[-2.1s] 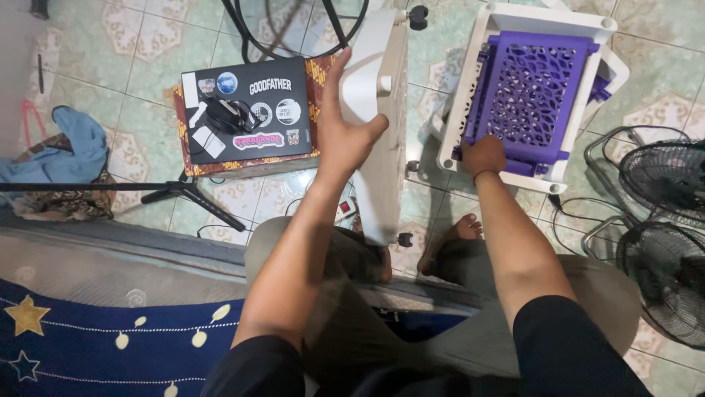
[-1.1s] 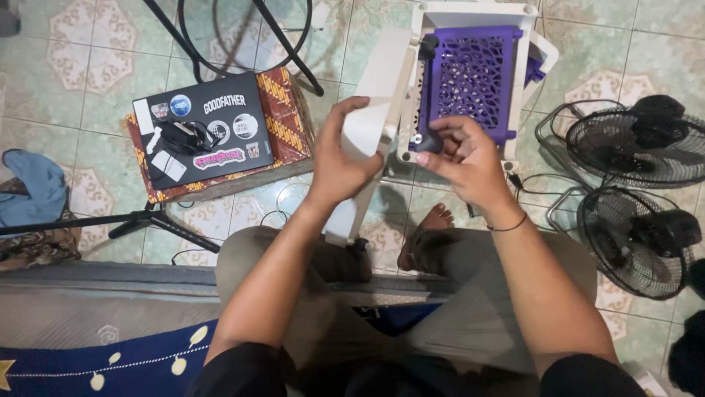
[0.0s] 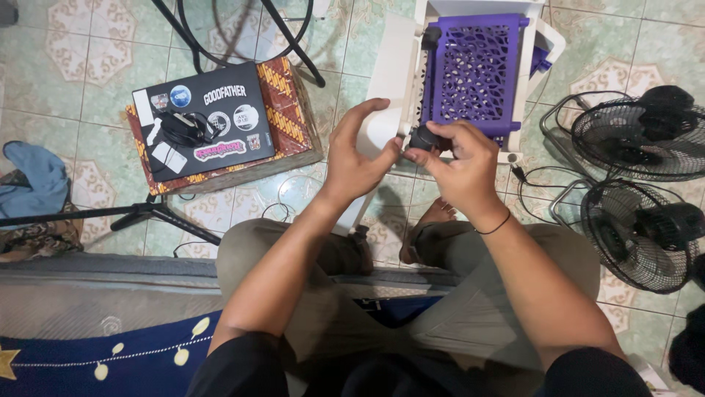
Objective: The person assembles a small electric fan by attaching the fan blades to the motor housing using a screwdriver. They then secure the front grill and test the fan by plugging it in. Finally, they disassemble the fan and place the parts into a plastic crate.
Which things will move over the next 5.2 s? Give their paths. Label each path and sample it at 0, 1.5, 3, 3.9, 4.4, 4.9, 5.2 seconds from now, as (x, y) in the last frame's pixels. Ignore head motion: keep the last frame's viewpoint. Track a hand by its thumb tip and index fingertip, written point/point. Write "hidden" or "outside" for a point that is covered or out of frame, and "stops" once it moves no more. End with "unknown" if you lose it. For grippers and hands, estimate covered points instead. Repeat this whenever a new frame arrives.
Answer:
white perforated plastic tray: (386, 110) (408, 83) (377, 53) (318, 69) (314, 80) (338, 95) (352, 96)
left hand: (396, 140)/(383, 102) (412, 156)/(375, 84) (327, 85)/(315, 64) (285, 81)/(230, 32) (289, 95)/(240, 44) (324, 111)/(280, 69) (338, 119)/(294, 84)
right hand: (411, 152)/(428, 127) (451, 111)/(431, 109) (444, 112)/(440, 102) (482, 119)/(514, 115) (490, 102)/(523, 89) (473, 104)/(519, 90) (450, 119)/(515, 71)

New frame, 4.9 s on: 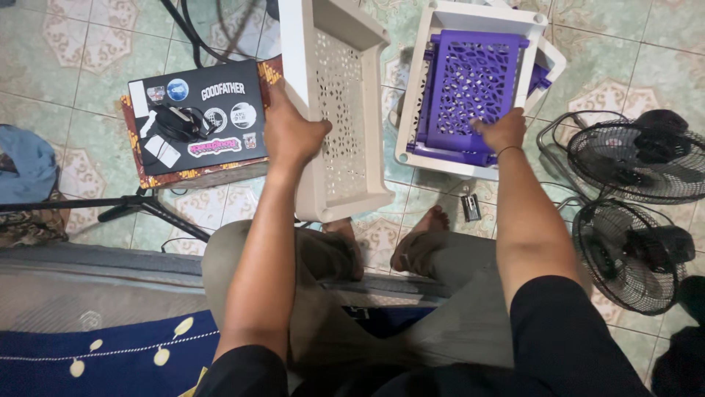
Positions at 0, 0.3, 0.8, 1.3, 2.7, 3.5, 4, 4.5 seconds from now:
white perforated plastic tray: (339, 108) (352, 109) (358, 124) (360, 123) (368, 139) (367, 139) (364, 132) (363, 142)
purple lattice side panel: (475, 88) (475, 88) (502, 66) (510, 52) (414, 136) (429, 102) (444, 97) (446, 91)
left hand: (325, 123)/(282, 78) (337, 131)/(294, 94) (331, 140)/(303, 111) (338, 137)/(321, 111) (337, 149)/(316, 129) (374, 197)/(372, 212) (362, 186)/(344, 189) (366, 175)/(342, 179)
right hand: (470, 123)/(514, 113) (447, 136)/(513, 95) (477, 114)/(540, 66) (509, 76)/(572, 35) (444, 158)/(460, 139) (459, 125)/(478, 108) (477, 125)/(497, 108) (477, 119)/(499, 103)

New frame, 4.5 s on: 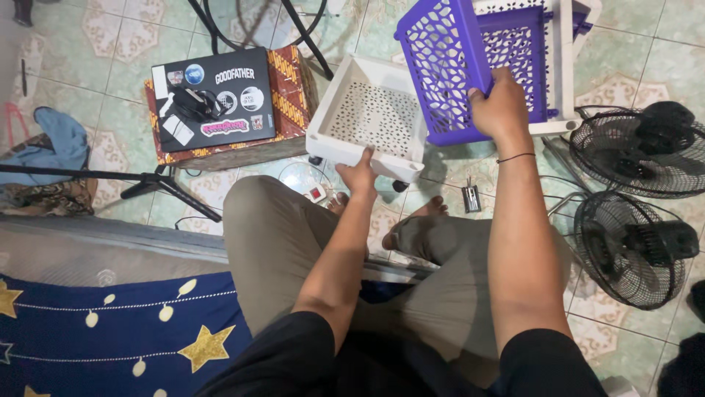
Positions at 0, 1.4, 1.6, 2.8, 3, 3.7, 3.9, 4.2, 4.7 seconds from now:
white perforated plastic tray: (369, 119) (353, 99) (353, 101) (347, 88) (342, 83) (340, 89) (339, 91) (346, 96) (370, 109)
black caster wheel: (315, 160) (312, 49) (313, 51) (309, 37) hidden hidden hidden hidden (346, 57)
purple lattice side panel: (446, 66) (428, 84) (428, 82) (418, 76) (408, 74) (396, 75) (397, 78) (409, 86) (422, 119)
left hand: (370, 149)/(347, 156) (352, 76)/(336, 88) (352, 77)/(336, 87) (350, 75)/(328, 64) (344, 69)/(317, 60) (344, 71)/(324, 60) (344, 73)/(324, 60) (350, 72)/(327, 63) (391, 96)/(363, 94)
right hand: (472, 90)/(493, 76) (469, 76)/(474, 96) (468, 76)/(473, 95) (446, 101)/(452, 92) (434, 120)/(445, 82) (414, 125)/(430, 69) (413, 125)/(431, 72) (431, 135)/(445, 99) (418, 48)/(428, 40)

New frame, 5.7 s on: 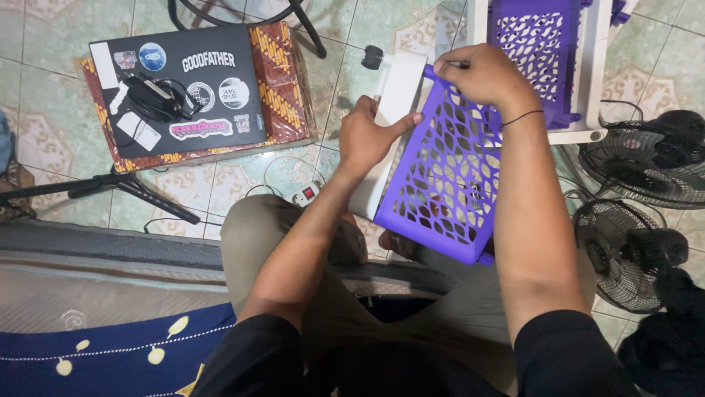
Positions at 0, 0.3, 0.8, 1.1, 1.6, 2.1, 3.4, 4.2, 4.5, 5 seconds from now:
white perforated plastic tray: (394, 121) (394, 122) (391, 122) (384, 115) (383, 106) (379, 102) (404, 130) (411, 109) (407, 103) (408, 101)
black caster wheel: (372, 57) (377, 57) (371, 62) (365, 58) hidden hidden (314, 121) hidden hidden hidden
purple lattice side panel: (446, 165) (442, 164) (448, 160) (444, 151) (452, 126) (450, 116) (391, 124) (353, 140) (337, 122) (331, 108)
purple lattice side panel: (533, 53) (533, 53) (533, 53) (533, 53) (533, 53) (533, 53) (533, 53) (533, 53) (533, 53) (583, 49)
left hand: (418, 119)/(377, 120) (425, 132)/(380, 116) (423, 129)/(384, 118) (410, 117)/(379, 103) (395, 123)/(363, 81) (390, 121)/(355, 82) (350, 139)/(350, 150) (357, 133)/(342, 120) (347, 116)/(323, 107) (348, 130)/(314, 89)
right hand: (438, 68)/(439, 65) (431, 74)/(439, 64) (442, 80)/(449, 72) (473, 94)/(521, 55) (477, 149)/(487, 133) (479, 143)/(488, 126) (433, 165)/(431, 111) (402, 168)/(404, 140) (504, 120)/(532, 93) (532, 86)/(528, 93)

